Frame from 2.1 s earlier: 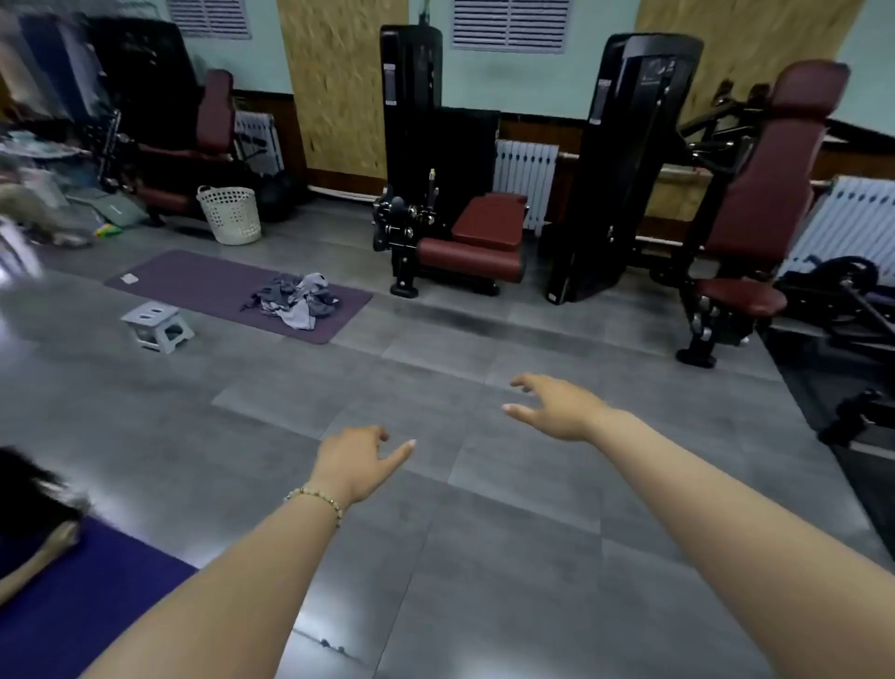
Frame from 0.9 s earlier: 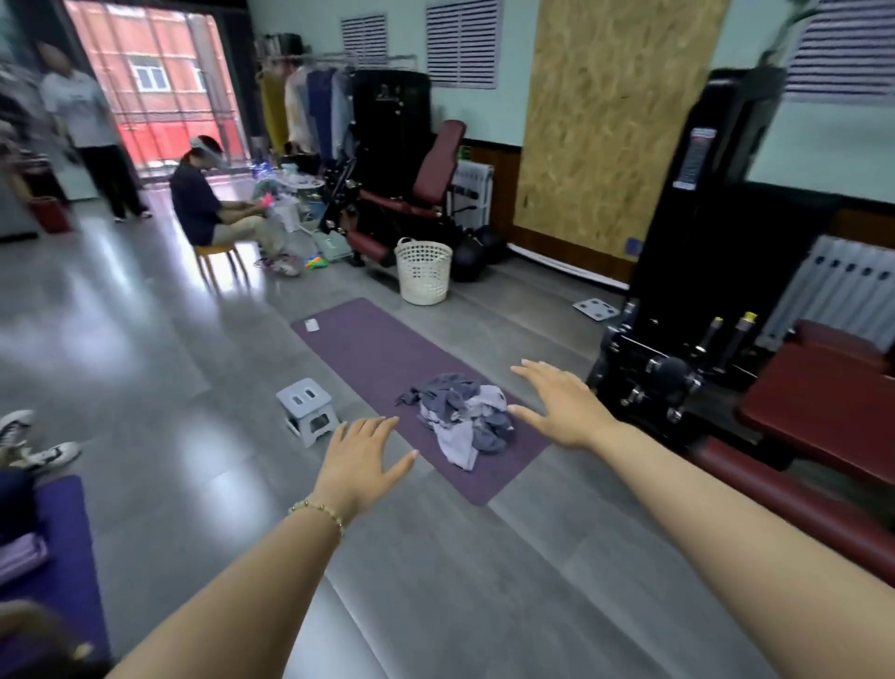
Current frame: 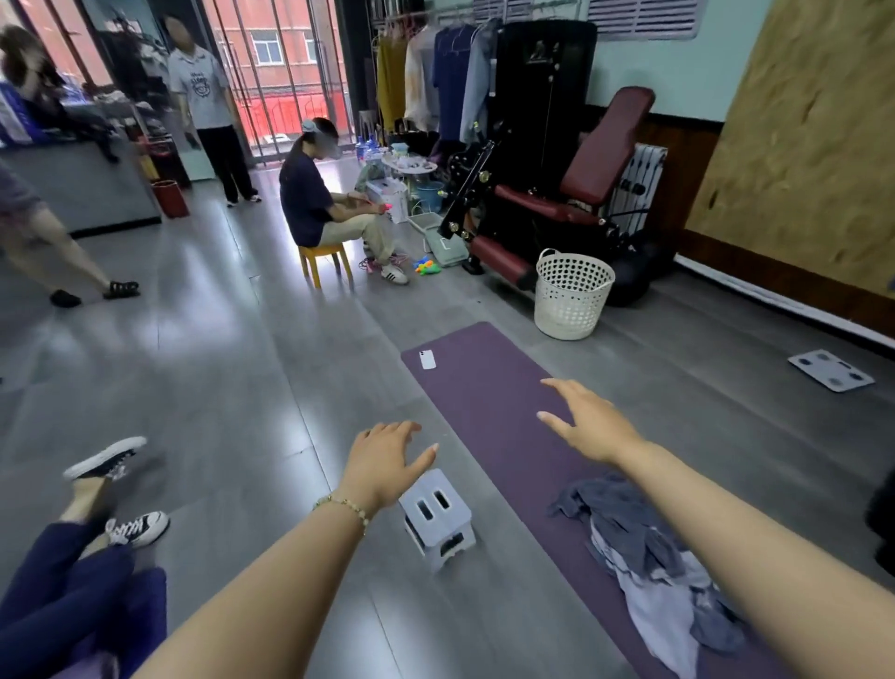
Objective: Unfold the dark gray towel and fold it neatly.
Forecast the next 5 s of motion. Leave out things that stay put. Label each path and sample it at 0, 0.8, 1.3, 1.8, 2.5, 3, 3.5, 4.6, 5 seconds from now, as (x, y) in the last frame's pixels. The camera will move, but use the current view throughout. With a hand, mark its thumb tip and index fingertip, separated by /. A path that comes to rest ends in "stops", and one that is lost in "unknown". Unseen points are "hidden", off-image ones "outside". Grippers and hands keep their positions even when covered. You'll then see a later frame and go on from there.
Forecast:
dark gray towel: (615, 515) (615, 515) (615, 515) (615, 515) (618, 500) (580, 411) (536, 370) (523, 406) (527, 406)
left hand: (435, 443)/(420, 424) (502, 296)/(502, 294) (594, 332)/(595, 332) (582, 442)/(587, 446) (601, 464)/(592, 465) (597, 368)/(593, 373) (557, 328)/(553, 335) (548, 370)/(548, 384) (541, 362)/(539, 374)
right hand: (538, 411)/(542, 378) (553, 314)/(569, 308) (629, 359)/(648, 361) (597, 471)/(611, 477) (593, 465)/(599, 483) (594, 375)/(594, 380) (550, 343)/(552, 344) (543, 376)/(544, 379) (552, 387)/(552, 391)

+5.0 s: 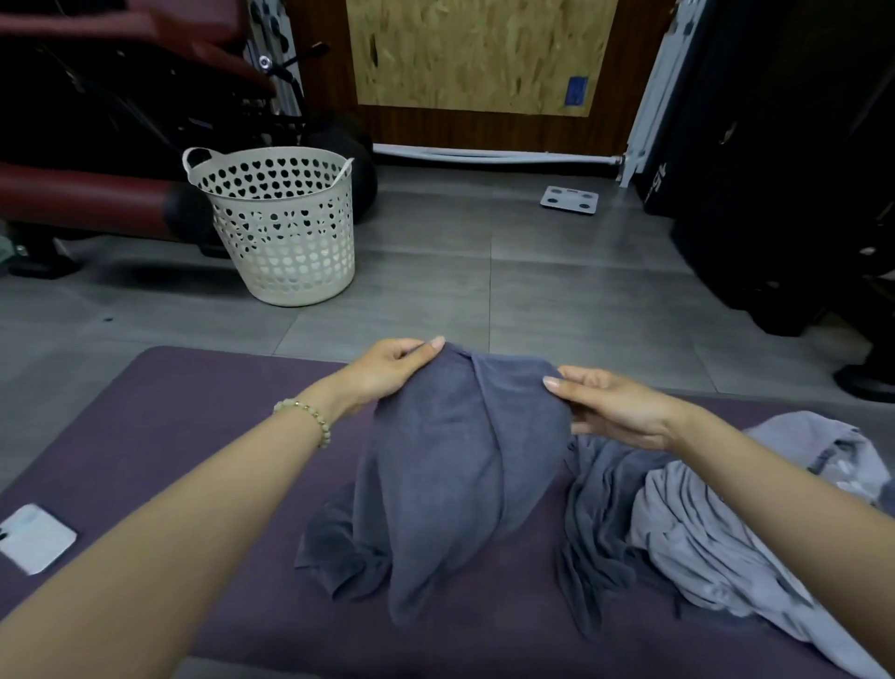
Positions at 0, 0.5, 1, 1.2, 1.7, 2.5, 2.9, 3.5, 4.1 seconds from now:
dark gray towel: (447, 469) (508, 419) (571, 472) (565, 467) (506, 464) (504, 509) (519, 515) (519, 515) (508, 504)
left hand: (442, 338)/(446, 374) (556, 284)/(563, 305) (610, 344)/(607, 355) (603, 363)/(603, 369) (610, 474)/(596, 494) (607, 548)/(599, 551) (511, 453)/(505, 460) (356, 453)/(346, 451) (373, 476)/(380, 507)
right hand: (546, 385)/(525, 396) (592, 398)/(568, 408) (646, 419)/(625, 424) (652, 431)/(638, 436) (616, 499)/(641, 513) (697, 575)/(703, 578) (646, 486)/(654, 455) (439, 465)/(447, 440) (416, 488)/(436, 523)

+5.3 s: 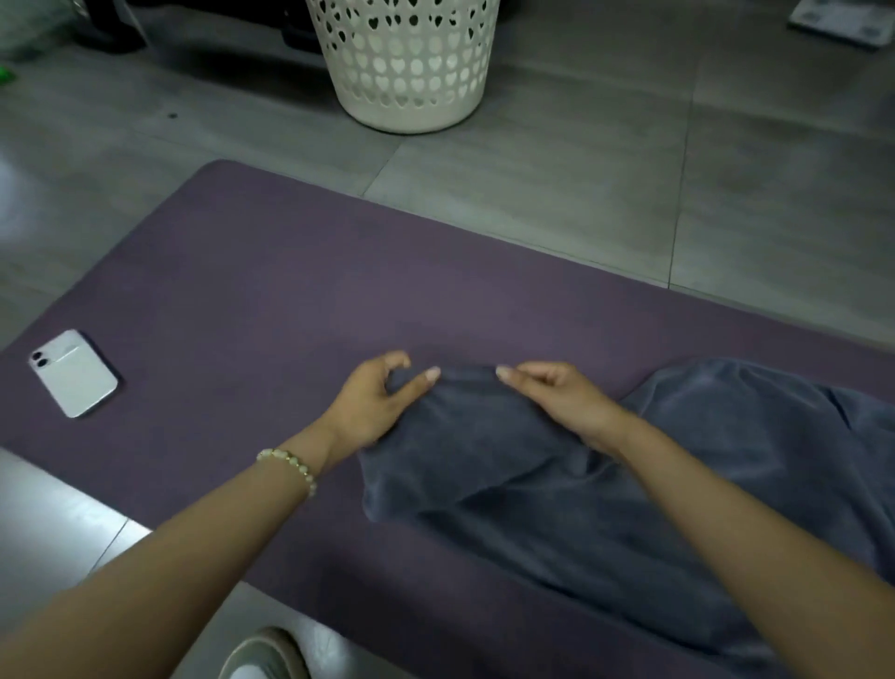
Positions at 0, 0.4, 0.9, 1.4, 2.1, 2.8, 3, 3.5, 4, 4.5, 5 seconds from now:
dark gray towel: (664, 504) (603, 401) (587, 402) (538, 393) (505, 428) (487, 414) (488, 412) (442, 359) (451, 377) (454, 364) (513, 401)
left hand: (442, 367)/(407, 388) (388, 335)/(358, 335) (363, 382)/(363, 397) (286, 351)/(275, 334) (328, 336)/(307, 324) (379, 329)/(364, 358) (364, 311)/(367, 350) (299, 246)/(297, 269) (283, 331)/(266, 333) (222, 373)/(213, 390) (291, 360)/(292, 383)
right hand: (494, 370)/(500, 398) (476, 300)/(485, 287) (440, 416)/(455, 402) (362, 451)/(372, 451) (430, 302)/(447, 282) (397, 313)/(415, 324) (397, 318)/(420, 326) (380, 183)/(383, 185) (339, 289)/(345, 269) (274, 426)/(292, 407) (439, 425)/(449, 407)

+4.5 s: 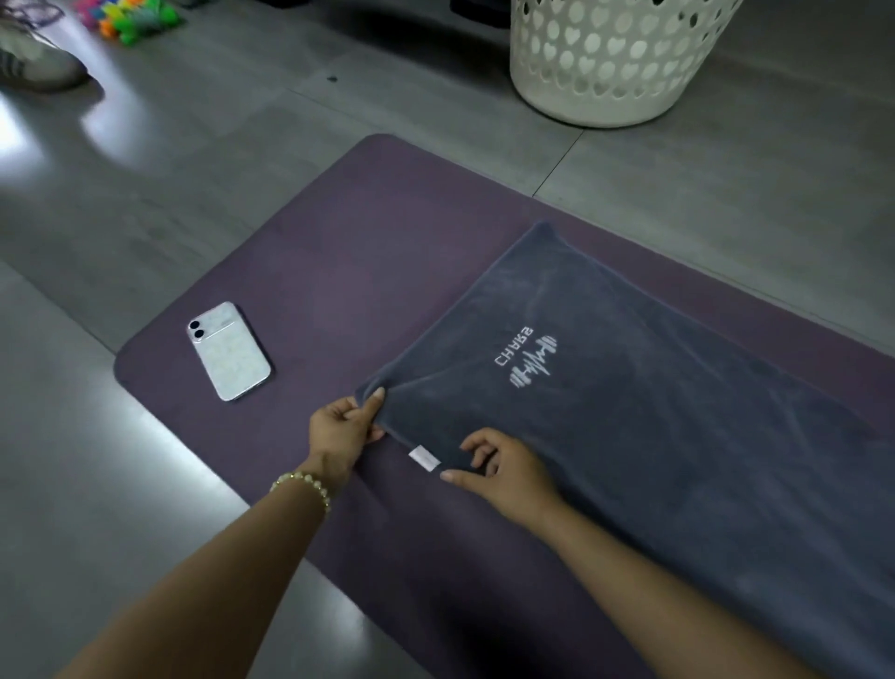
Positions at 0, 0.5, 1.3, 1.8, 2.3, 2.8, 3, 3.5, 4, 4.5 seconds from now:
dark gray towel: (671, 448) (784, 537) outside outside outside outside outside outside outside outside
left hand: (380, 394)/(373, 415) (481, 408)/(476, 436) outside outside outside outside outside outside (777, 439)/(814, 486) outside
right hand: (441, 477)/(458, 454) (650, 527)/(654, 499) outside outside outside outside outside outside outside outside

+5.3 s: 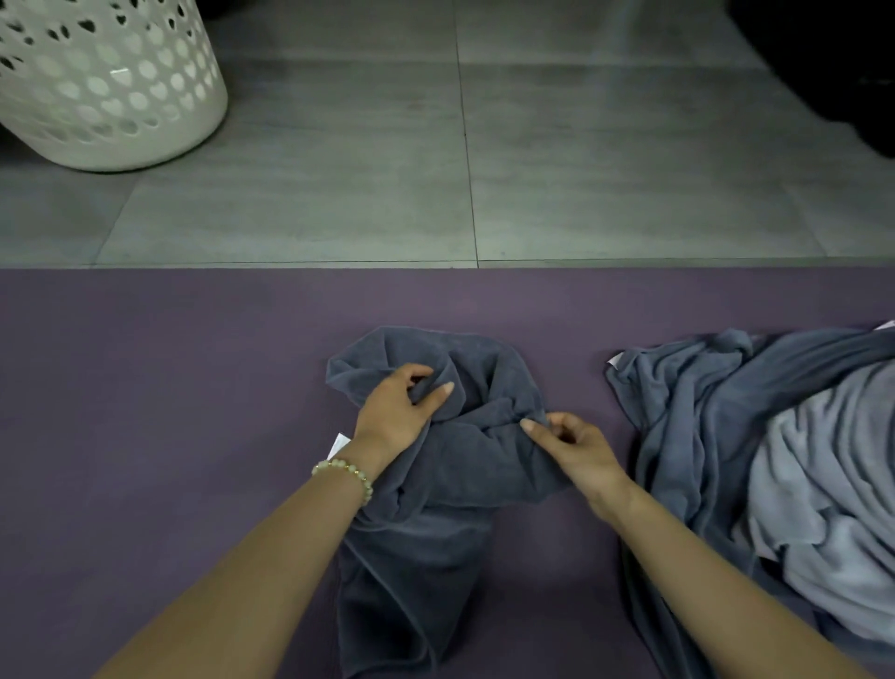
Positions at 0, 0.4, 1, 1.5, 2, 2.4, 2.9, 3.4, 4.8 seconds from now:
dark gray towel: (441, 476) (440, 475) (430, 481) (426, 490) (420, 485) (423, 490) hidden hidden outside
left hand: (449, 386)/(436, 377) (443, 386)/(454, 383) (421, 407)/(437, 433) (426, 393)/(418, 420) (451, 382)/(475, 390) (483, 375)/(495, 371) unknown
right hand: (521, 422)/(526, 432) (533, 380)/(509, 377) (455, 374)/(450, 382) (426, 437)/(429, 443) (456, 381)/(456, 379) (499, 372)/(502, 367) unknown

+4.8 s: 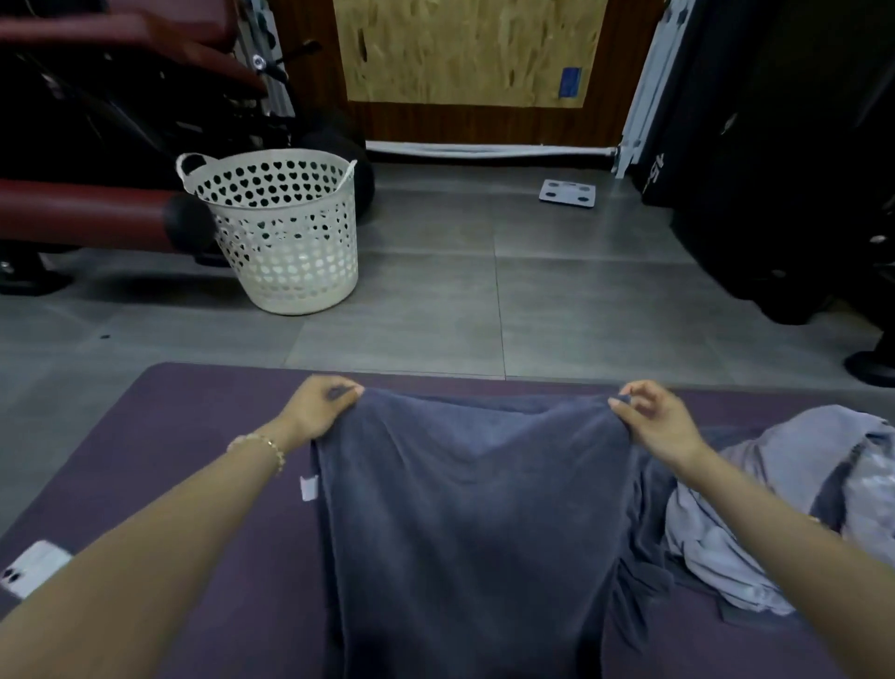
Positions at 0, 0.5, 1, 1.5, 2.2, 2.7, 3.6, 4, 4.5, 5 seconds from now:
dark gray towel: (473, 539) (482, 472) (471, 497) (472, 508) (474, 502) (472, 506) (481, 507) stops
left hand: (358, 392)/(362, 397) (413, 371)/(417, 378) (404, 458)/(378, 453) (391, 525)/(378, 525) (359, 537)/(355, 558) (516, 589)/(512, 554) (515, 589)/(513, 557) (516, 590)/(513, 557) (501, 578)/(496, 543) (401, 546)/(373, 522)
right hand: (612, 405)/(621, 404) (576, 393)/(579, 391) (556, 477)/(566, 462) (554, 566)/(577, 557) (599, 583)/(586, 580) (578, 616)/(585, 619) (598, 609)/(586, 603) (578, 603)/(583, 600) (582, 587)/(592, 585) (567, 591)/(588, 584)

